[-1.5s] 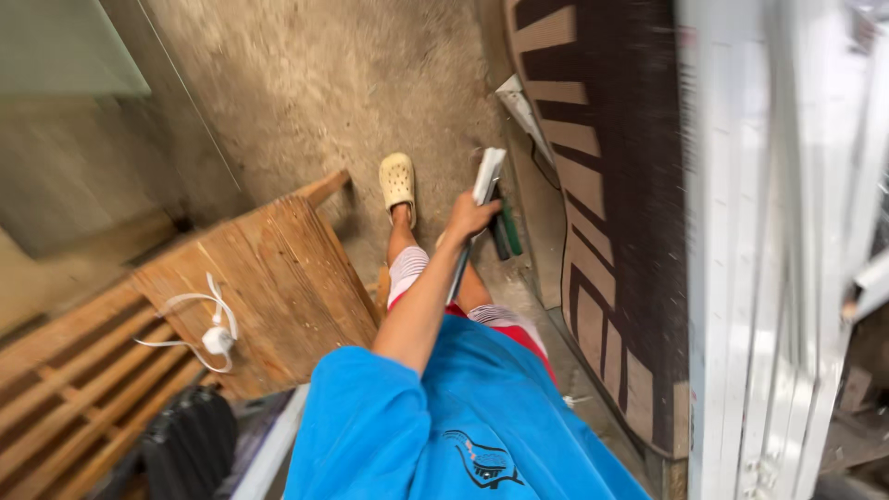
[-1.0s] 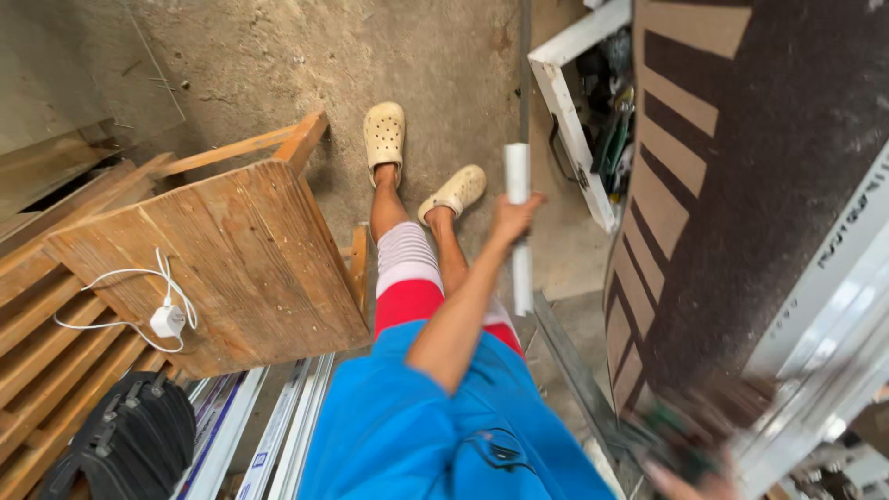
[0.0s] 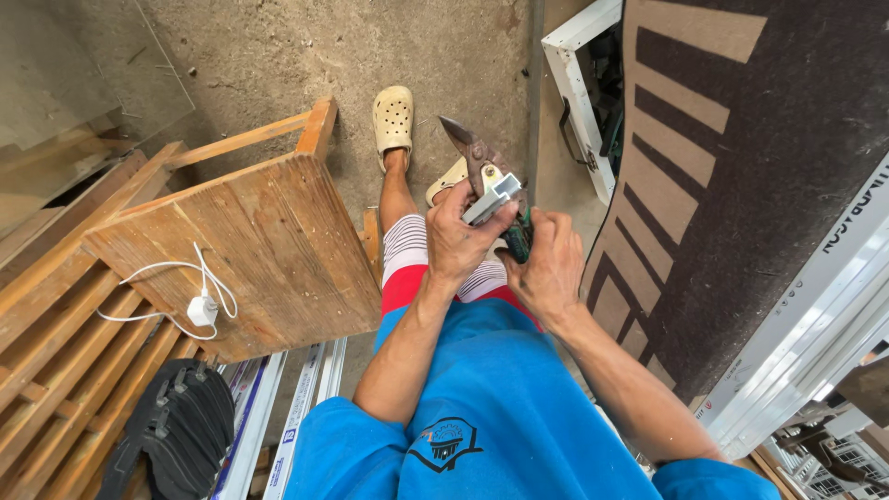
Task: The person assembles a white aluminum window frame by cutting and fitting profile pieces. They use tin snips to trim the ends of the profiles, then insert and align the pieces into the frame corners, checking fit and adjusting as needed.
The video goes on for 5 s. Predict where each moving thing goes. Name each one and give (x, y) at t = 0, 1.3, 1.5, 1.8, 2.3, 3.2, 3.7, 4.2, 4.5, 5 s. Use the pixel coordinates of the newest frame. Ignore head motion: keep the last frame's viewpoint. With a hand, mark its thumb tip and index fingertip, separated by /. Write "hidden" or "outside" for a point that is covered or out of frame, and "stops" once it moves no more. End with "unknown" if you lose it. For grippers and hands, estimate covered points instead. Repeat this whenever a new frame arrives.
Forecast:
short notched white aluminum profile: (492, 200) (423, 168) (476, 35) outside hidden hidden hidden hidden hidden hidden
left hand: (513, 212)/(489, 190) (421, 115)/(443, 98) outside unknown
right hand: (505, 259)/(534, 212) (472, 219)/(454, 196) (491, 131)/(492, 93) outside unknown

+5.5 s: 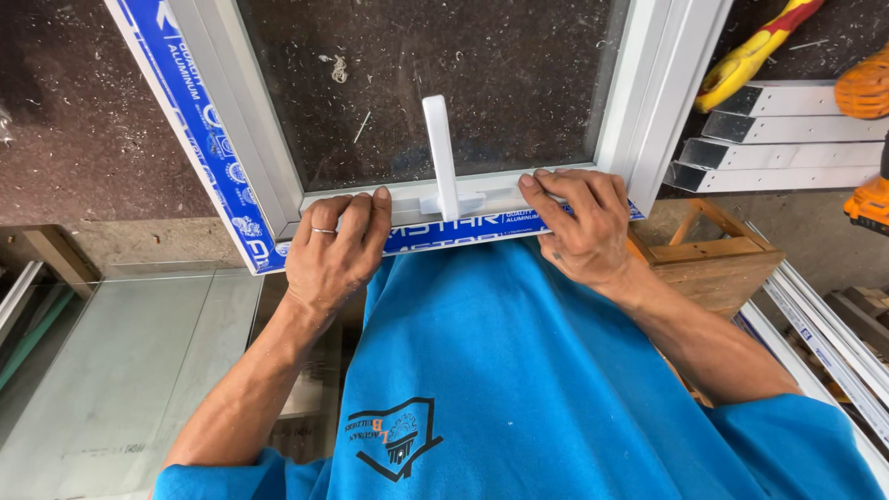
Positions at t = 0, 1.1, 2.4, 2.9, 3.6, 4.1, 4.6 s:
short notched white aluminum profile: (456, 196) (451, 225) stops
white aluminum window frame with blue tape: (438, 76) (431, 54) (436, 11) (436, 11) (405, 9) (409, 17) (426, 12)
left hand: (367, 213)/(382, 188) (395, 246)/(404, 217) (330, 203)/(248, 163) (322, 171)/(256, 126) outside outside outside
right hand: (548, 215)/(525, 181) (499, 219)/(524, 171) outside outside (606, 78)/(675, 14) (617, 46)/outside outside

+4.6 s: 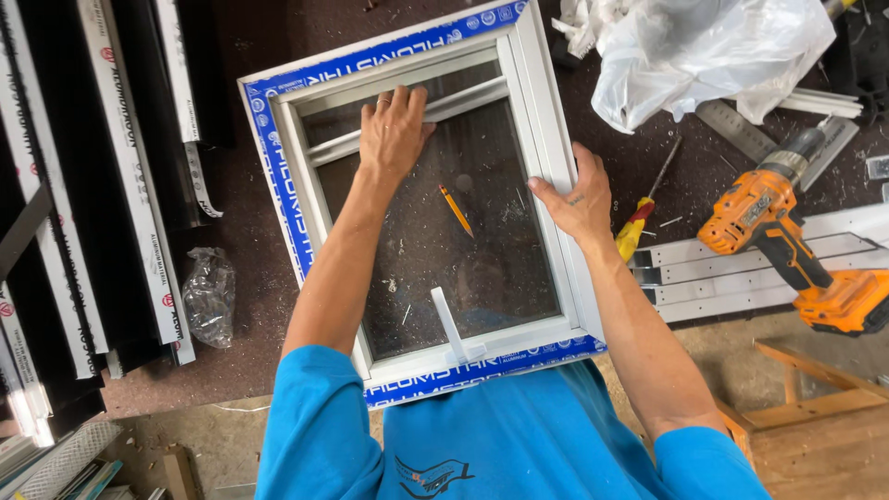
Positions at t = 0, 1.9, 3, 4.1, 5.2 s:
short notched white aluminum profile: (469, 344) (469, 344) (469, 344) (461, 292) outside
short white aluminum profile: (410, 121) (345, 211) stops
long white aluminum profile: (540, 178) hidden (526, 207) (534, 176) (545, 177)
right hand: (533, 183)/(569, 146) (513, 173)/(557, 143) (536, 283)/(546, 243) (486, 272)/(482, 262) (544, 295)/(577, 243)

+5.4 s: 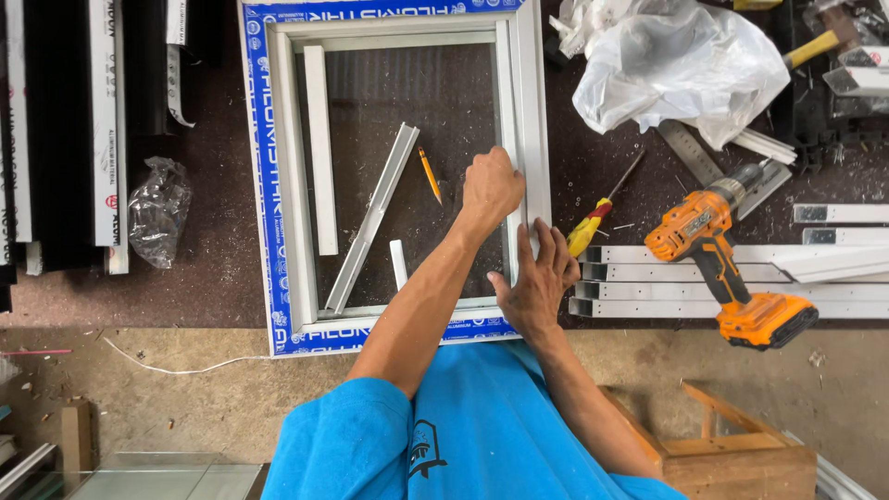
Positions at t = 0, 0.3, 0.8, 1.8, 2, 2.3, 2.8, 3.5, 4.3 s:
long white aluminum profile: (510, 160) (520, 163) (501, 141) (644, 245) (595, 253) (607, 312) (598, 305) (621, 160) (531, 235)
left hand: (516, 171)/(503, 167) (519, 173)/(507, 172) (515, 134)/(500, 137) (584, 258)/(606, 179) (559, 264)/(567, 207) (572, 306)/(554, 252) (580, 305)/(550, 244) (541, 238)/(546, 202) (509, 320)/(505, 276)
right hand: (493, 276)/(521, 228) (514, 269)/(510, 230) (470, 274)/(474, 226) (590, 244)/(660, 169) (565, 252)/(616, 201) (563, 312)/(633, 278) (572, 312)/(640, 272) (540, 221)/(561, 196) (485, 306)/(493, 265)

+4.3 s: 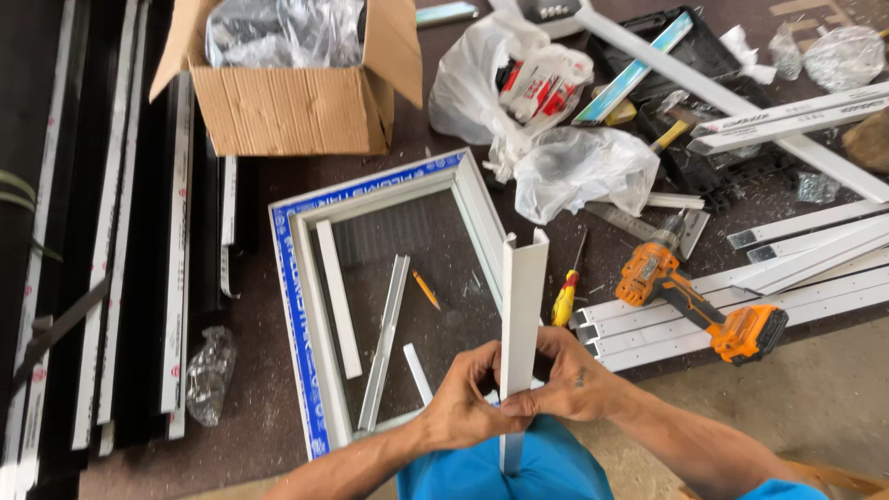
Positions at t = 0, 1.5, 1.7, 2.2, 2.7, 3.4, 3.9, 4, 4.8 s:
long white aluminum profile: (520, 340) (492, 305) (490, 305) (468, 280) (496, 283) (505, 305) (504, 298) (503, 295) (500, 288)
left hand: (530, 418)/(516, 383) (545, 497)/(551, 447) outside/(550, 452) (492, 318)/(472, 296) (510, 291)/(496, 290) (506, 289)/(490, 282) (509, 286)/(490, 279) (507, 283)/(491, 276) (490, 262)/(483, 256)
right hand: (509, 412)/(505, 377) (534, 480)/(519, 444) (534, 482)/(515, 450) (516, 401)/(531, 388) (522, 375)/(534, 359) (527, 374)/(535, 351) (531, 369)/(539, 350) (531, 365)/(539, 342) (514, 358)/(539, 315)

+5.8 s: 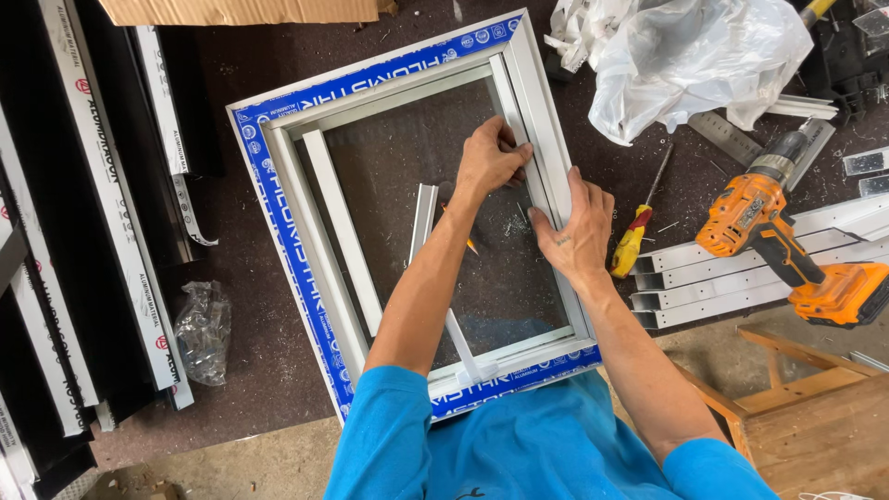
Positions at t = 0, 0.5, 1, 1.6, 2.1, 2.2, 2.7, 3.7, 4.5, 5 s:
short notched white aluminum profile: (420, 236) (420, 236) (420, 236) (420, 236) (420, 236) (420, 236) (420, 236) (420, 236) (406, 274) (411, 299)
white aluminum window frame with blue tape: (428, 229) (428, 212) (420, 208) (419, 213) (419, 211) (425, 215) (420, 231) (409, 256) (419, 253) (427, 255)
long white aluminum profile: (535, 187) (541, 181) (535, 180) (531, 179) (533, 183) (534, 184) (528, 191) (526, 228) stops
left hand: (530, 147)/(513, 147) (531, 135)/(512, 130) (529, 133)/(513, 131) (523, 140)/(508, 134) (524, 143)/(506, 139) (527, 143)/(507, 139) (468, 106)/(494, 64) (456, 135)/(454, 81) (419, 331)/(391, 298) (419, 333)/(394, 300)
right hand: (537, 213)/(575, 168) (511, 89)/(563, 43) (495, 67)/(531, 35) (521, 193)/(569, 133) (527, 196)/(561, 151) (528, 196)/(560, 153) (525, 200)/(557, 156) (546, 337)/(581, 282) (519, 256)/(573, 198) (495, 140)/(530, 114)

